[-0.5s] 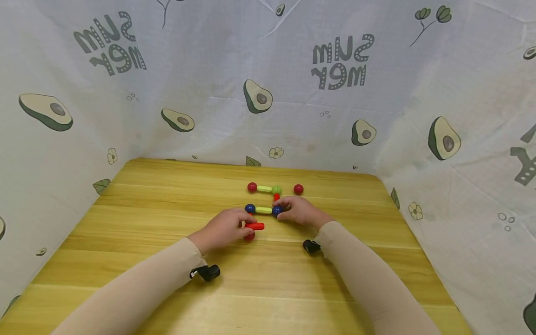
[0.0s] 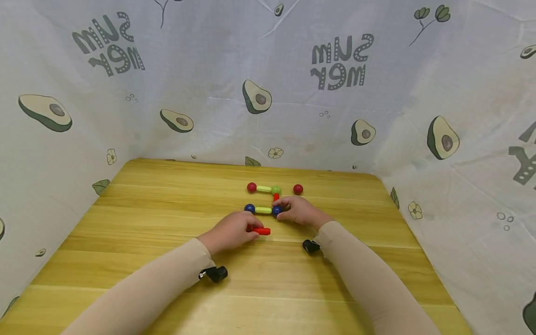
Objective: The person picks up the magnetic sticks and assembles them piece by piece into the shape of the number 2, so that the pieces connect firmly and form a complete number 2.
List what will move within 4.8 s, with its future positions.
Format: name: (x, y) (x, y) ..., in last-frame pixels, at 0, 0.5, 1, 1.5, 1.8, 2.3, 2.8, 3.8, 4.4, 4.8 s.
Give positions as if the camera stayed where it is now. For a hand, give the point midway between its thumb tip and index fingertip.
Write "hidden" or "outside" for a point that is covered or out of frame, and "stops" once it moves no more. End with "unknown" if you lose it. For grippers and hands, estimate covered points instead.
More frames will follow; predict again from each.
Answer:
red magnetic ball: (298, 189) (298, 189) (298, 189) (298, 189) (298, 189) (298, 189) (298, 189) (299, 191) (299, 196) (301, 203)
right hand: (283, 213) (284, 213) (284, 213) (284, 213) (284, 213) (284, 213) (293, 201) (307, 191) (308, 196) (309, 205)

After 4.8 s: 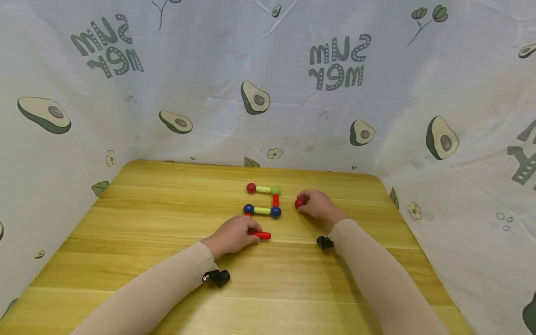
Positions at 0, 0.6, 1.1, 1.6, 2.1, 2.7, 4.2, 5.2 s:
red magnetic ball: (300, 204) (300, 214) (299, 218) (297, 222) (293, 227) (287, 231) (278, 233) (278, 234)
right hand: (308, 206) (308, 217) (307, 222) (305, 227) (301, 232) (296, 236) (285, 239) (285, 240)

